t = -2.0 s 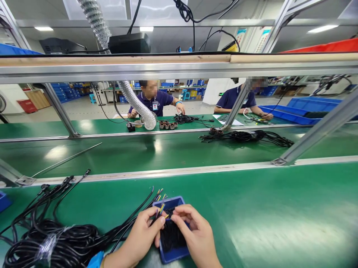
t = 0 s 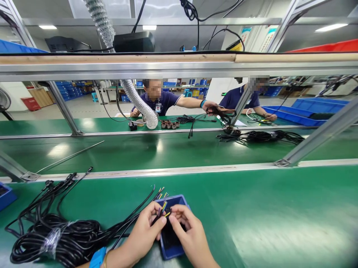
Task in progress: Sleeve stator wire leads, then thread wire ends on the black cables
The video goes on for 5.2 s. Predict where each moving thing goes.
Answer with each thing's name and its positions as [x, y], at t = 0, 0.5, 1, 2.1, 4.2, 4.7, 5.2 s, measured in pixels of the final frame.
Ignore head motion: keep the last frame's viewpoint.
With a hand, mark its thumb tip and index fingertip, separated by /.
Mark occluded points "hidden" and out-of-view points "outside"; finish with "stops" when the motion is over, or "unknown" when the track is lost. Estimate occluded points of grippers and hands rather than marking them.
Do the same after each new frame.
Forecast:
left hand: [171, 216]/[164, 218] [172, 220]/[163, 218] [167, 211]/[162, 216] [166, 217]/[162, 223] [169, 220]/[162, 217] [170, 218]/[163, 223] [173, 222]/[163, 227]
right hand: [170, 214]/[169, 214] [168, 218]/[167, 219] [170, 218]/[166, 213] [166, 223]/[168, 224] [172, 221]/[170, 227] [174, 212]/[171, 221] [174, 213]/[172, 222]

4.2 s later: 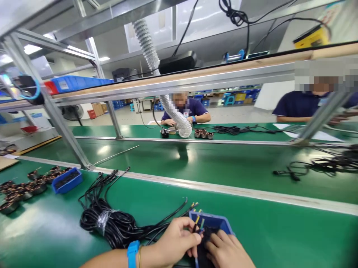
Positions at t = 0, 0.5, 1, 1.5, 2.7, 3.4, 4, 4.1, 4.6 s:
bunch of black cable ends with coloured wires: [196, 226] [196, 228] [198, 231] [196, 230] [199, 236] [196, 233] stops
left hand: [206, 239]/[197, 233] [208, 237]/[198, 241] [212, 243]/[199, 244] [210, 238]/[201, 245] [214, 250]/[203, 252] [213, 246]/[200, 247] [214, 248]/[204, 251] stops
right hand: [208, 244]/[205, 250] [212, 233]/[208, 241] [212, 233]/[210, 244] [210, 231]/[208, 239] [209, 236]/[207, 245] [207, 234]/[204, 238] [211, 242]/[202, 235] [210, 240]/[203, 240] [228, 226]/[223, 235]

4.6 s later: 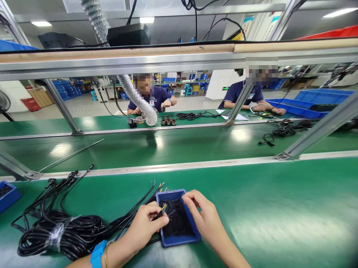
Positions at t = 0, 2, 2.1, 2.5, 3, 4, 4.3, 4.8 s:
bunch of black cable ends with coloured wires: [161, 213] [162, 260] [173, 238] [161, 210] [160, 210] stops
left hand: [173, 218]/[168, 224] outside [181, 249]/[171, 242] [169, 208]/[165, 218] [172, 211]/[164, 219] [167, 213]/[164, 219] [169, 216]/[166, 222] [169, 217]/[163, 221]
right hand: [184, 197]/[181, 205] [170, 222]/[169, 218] [168, 218]/[171, 222] [169, 209]/[168, 213] [176, 207]/[172, 212] [177, 211]/[173, 217] [173, 212]/[171, 218] [178, 209]/[170, 211]

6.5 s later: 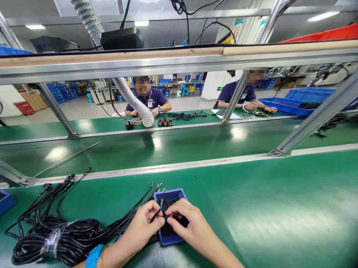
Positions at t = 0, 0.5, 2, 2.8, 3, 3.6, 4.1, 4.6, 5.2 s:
right hand: [171, 217]/[167, 216] [174, 246]/[174, 244] [175, 207]/[167, 209] [169, 207]/[168, 207] [168, 209]/[167, 208] [168, 210]/[163, 208] [173, 212]/[171, 216] [168, 207]/[166, 210] [170, 218]/[166, 218]

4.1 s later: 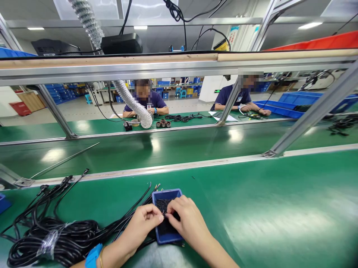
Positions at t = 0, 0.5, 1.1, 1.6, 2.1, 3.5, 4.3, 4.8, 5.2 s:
bunch of black cable ends with coloured wires: [161, 215] [160, 215] [157, 218] [156, 257] [168, 244] stops
bunch of black cable ends with coloured wires: [147, 197] [147, 197] [147, 197] [143, 205] [147, 188] [158, 202] stops
left hand: [167, 216]/[162, 221] [167, 217]/[160, 222] [162, 220]/[159, 213] [135, 212]/[136, 205] [149, 195]/[150, 196] [169, 211]/[162, 213] [170, 209]/[164, 214] stops
right hand: [171, 212]/[169, 216] [165, 207]/[163, 210] [168, 218]/[164, 218] outside [163, 215]/[163, 211] [175, 203]/[173, 209] [171, 206]/[167, 205] [172, 202]/[169, 204] [172, 205]/[166, 209]

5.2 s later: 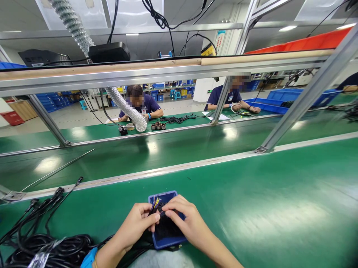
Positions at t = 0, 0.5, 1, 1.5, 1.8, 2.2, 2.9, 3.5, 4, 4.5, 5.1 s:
small black sleeve: [164, 211] [183, 197] [205, 194] stops
left hand: [164, 214]/[161, 221] [164, 214]/[159, 220] [165, 215]/[160, 221] [164, 215]/[161, 219] [165, 215]/[161, 219] [165, 216]/[160, 221] [166, 220]/[161, 223] [167, 222]/[162, 228] [166, 219]/[162, 224] [167, 220]/[163, 225] [165, 225]/[163, 221]
right hand: [167, 209]/[162, 213] [185, 193]/[181, 194] [166, 207]/[163, 209] [166, 208]/[162, 209] [167, 210]/[162, 211] [169, 211]/[161, 210] [170, 211]/[166, 217] [174, 218]/[168, 224] [170, 212]/[165, 208] [172, 212]/[163, 210] [170, 217]/[159, 213]

